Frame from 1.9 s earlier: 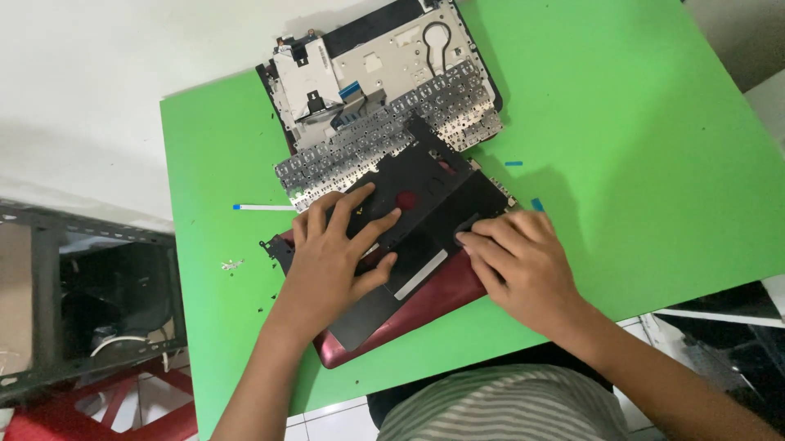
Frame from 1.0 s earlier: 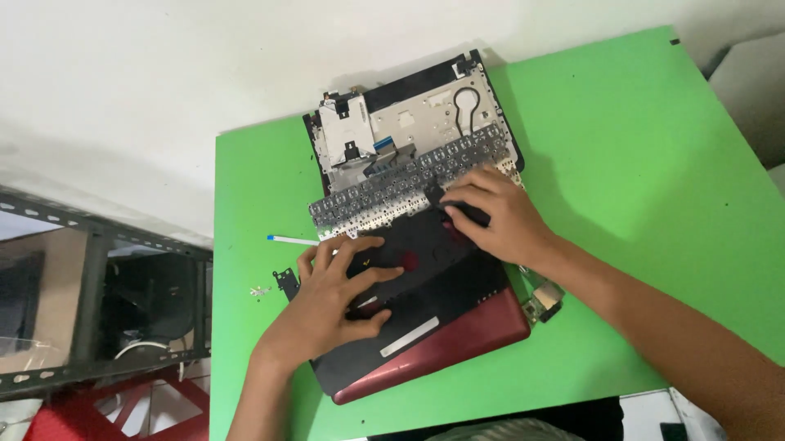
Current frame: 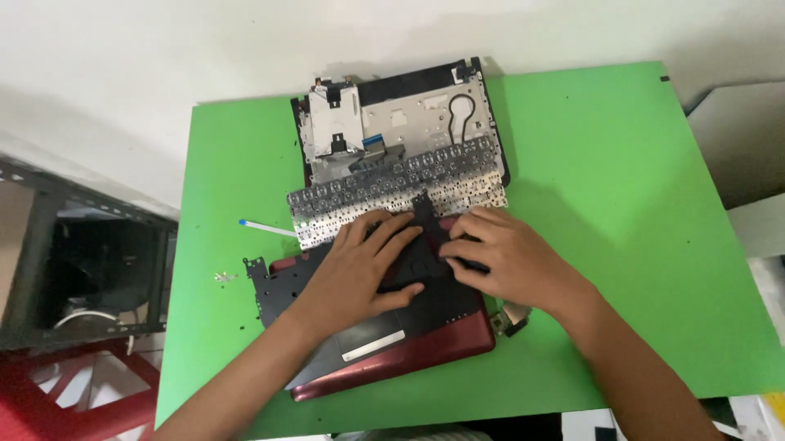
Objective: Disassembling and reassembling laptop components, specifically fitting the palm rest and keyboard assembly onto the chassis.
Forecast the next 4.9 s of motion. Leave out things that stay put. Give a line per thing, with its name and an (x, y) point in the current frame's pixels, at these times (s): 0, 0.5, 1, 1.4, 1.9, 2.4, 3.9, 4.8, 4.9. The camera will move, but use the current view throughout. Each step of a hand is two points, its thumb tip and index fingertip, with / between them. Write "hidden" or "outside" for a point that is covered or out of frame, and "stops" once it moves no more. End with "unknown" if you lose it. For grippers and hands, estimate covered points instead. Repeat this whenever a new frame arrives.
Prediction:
black laptop palm rest panel: (365, 294) (365, 296) (361, 296) (363, 297) (364, 291) (263, 326) (381, 278) (364, 294) (366, 293)
black cleaning sponge pad: (470, 257) (458, 246) (479, 235) (463, 266) (496, 197) (467, 209) (503, 199) (474, 210) (458, 222)
left hand: (424, 289)/(421, 229) (423, 289)/(420, 230) (419, 289)/(417, 231) (420, 291)/(417, 230) (419, 289)/(395, 200) (165, 310)/(219, 250) (375, 276)/(367, 237) (394, 289)/(401, 228) (393, 288)/(400, 228)
right hand: (450, 256)/(453, 256) (442, 242)/(442, 241) (458, 231)/(452, 229) (443, 266)/(447, 262) (517, 185)/(513, 175) (480, 191)/(472, 183) (513, 199)/(525, 187) (464, 217)/(473, 184) (454, 229)/(455, 209)

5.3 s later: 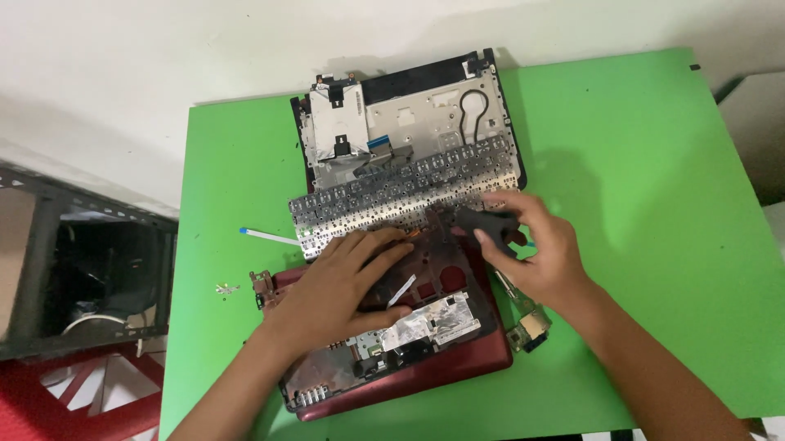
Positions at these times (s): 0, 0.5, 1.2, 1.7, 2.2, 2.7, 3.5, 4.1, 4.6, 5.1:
black cleaning sponge pad: (487, 227) (488, 245) (470, 246) (467, 256) (462, 245) (456, 288) (451, 292) (450, 300) (460, 310) (484, 323)
right hand: (479, 230)/(487, 189) (465, 249)/(469, 229) (474, 241)/(457, 231) (459, 256)/(449, 239) (474, 245)/(445, 237) (442, 290)/(439, 276) (434, 302)/(433, 275) (431, 304)/(431, 283) (437, 320)/(438, 298) (480, 349)/(469, 321)

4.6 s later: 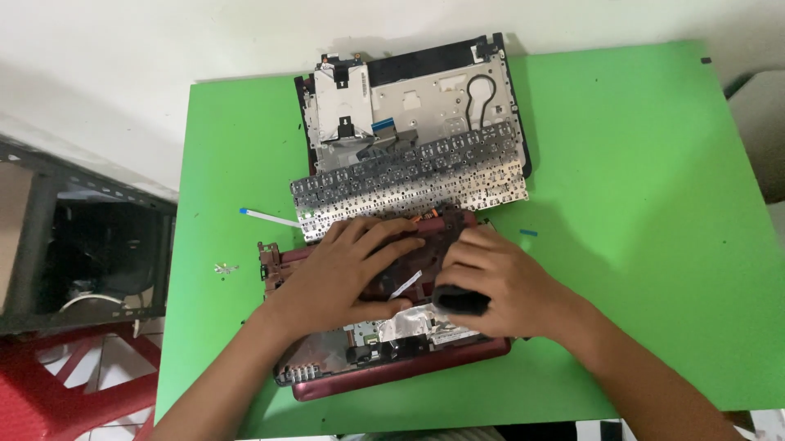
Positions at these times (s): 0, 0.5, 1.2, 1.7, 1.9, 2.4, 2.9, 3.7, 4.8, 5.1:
black laptop palm rest panel: (378, 299) (379, 297) (376, 298) (377, 297) (377, 296) (387, 297) (387, 295) (390, 296) (417, 283) (419, 283)
black cleaning sponge pad: (461, 299) (485, 313) (495, 327) (468, 329) (469, 322) (474, 322) (455, 306) (420, 336) (399, 359) (396, 361)
left hand: (410, 305)/(418, 245) (411, 302)/(417, 241) (413, 307)/(419, 244) (413, 305)/(420, 243) (413, 305)/(420, 241) (426, 304)/(427, 244) (403, 287)/(409, 245) (403, 290)/(411, 248) (418, 291)/(414, 249) (416, 291)/(416, 250)
right hand: (438, 308)/(440, 286) (480, 339)/(470, 310) (486, 354)/(470, 333) (458, 345)/(448, 328) (452, 337)/(448, 319) (464, 333)/(461, 317) (440, 308)/(435, 295) (416, 339)/(404, 328) (388, 365)/(386, 347) (381, 361)/(383, 345)

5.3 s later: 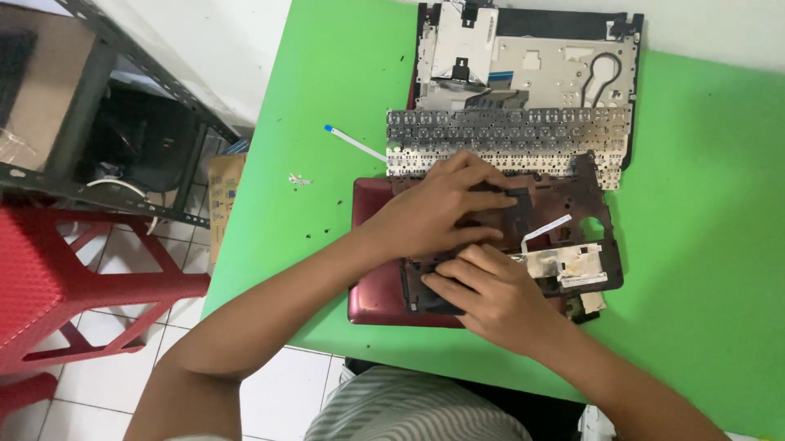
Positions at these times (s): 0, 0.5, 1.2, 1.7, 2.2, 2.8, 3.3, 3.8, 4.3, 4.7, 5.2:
black cleaning sponge pad: (444, 292) (481, 302) (485, 281) (469, 291) (479, 284) (475, 289) (486, 261) (490, 257) (436, 313) (439, 318) (486, 286)
left hand: (501, 234)/(509, 204) (500, 239)/(506, 208) (497, 237)/(505, 205) (499, 237)/(508, 205) (499, 238)/(511, 205) (497, 237)/(509, 206) (490, 233)/(512, 204) (485, 232)/(512, 205) (501, 238)/(510, 208) stops
right hand: (437, 292)/(429, 281) (477, 303)/(466, 291) (463, 285)/(455, 269) (451, 293)/(446, 276) (458, 285)/(456, 268) (447, 291)/(449, 274) (468, 273)/(475, 233) (486, 265)/(485, 231) (430, 313)/(430, 305) (435, 322)/(431, 312) (483, 300)/(482, 272)

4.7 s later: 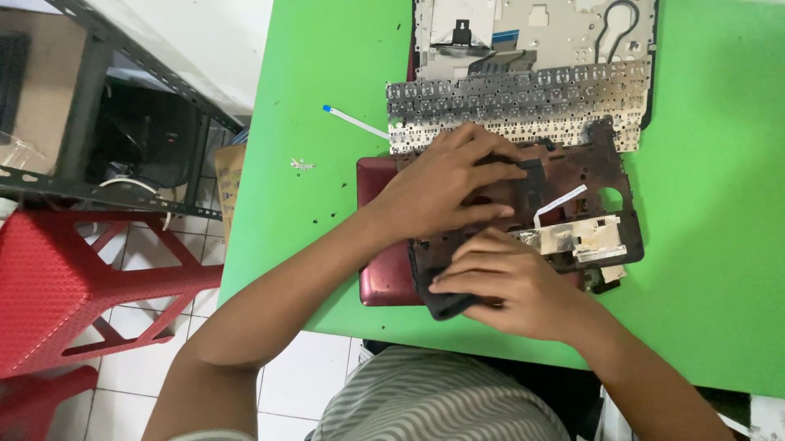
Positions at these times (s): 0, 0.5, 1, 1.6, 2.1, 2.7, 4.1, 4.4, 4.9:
black cleaning sponge pad: (449, 296) (496, 260) (501, 238) (454, 303) (505, 233) (452, 300) (481, 288) (485, 297) (477, 294)
right hand: (445, 301)/(440, 290) (494, 275)/(492, 246) (486, 255)/(497, 199) (455, 308)/(443, 290) (499, 235)/(503, 214) (447, 300)/(440, 290) (456, 284)/(465, 280) (465, 297)/(463, 291) (461, 294)/(453, 282)

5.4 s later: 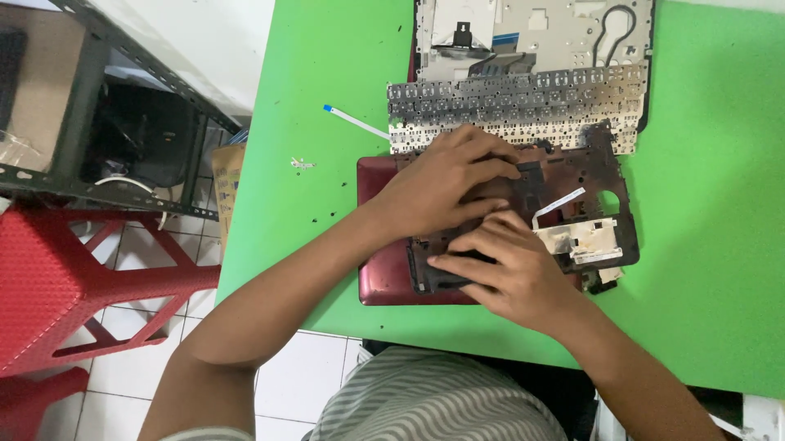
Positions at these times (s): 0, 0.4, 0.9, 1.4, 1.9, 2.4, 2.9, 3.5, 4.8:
black cleaning sponge pad: (459, 272) (469, 258) (525, 215) (505, 222) (503, 208) (547, 189) (500, 205) (506, 201) (580, 192)
left hand: (503, 204)/(511, 179) (502, 196)/(511, 179) (481, 164)/(479, 148) (479, 169)/(474, 155) (488, 159)/(498, 134) (434, 128)/(508, 91) (506, 220)/(469, 205) (464, 185)/(455, 164) (471, 184)/(465, 158)
right hand: (446, 277)/(439, 264) (460, 264)/(452, 249) (504, 212)/(509, 189) (490, 217)/(481, 200) (488, 213)/(484, 184) (532, 198)/(573, 126) (523, 197)/(536, 213) (505, 212)/(530, 214) (585, 175)/(587, 159)

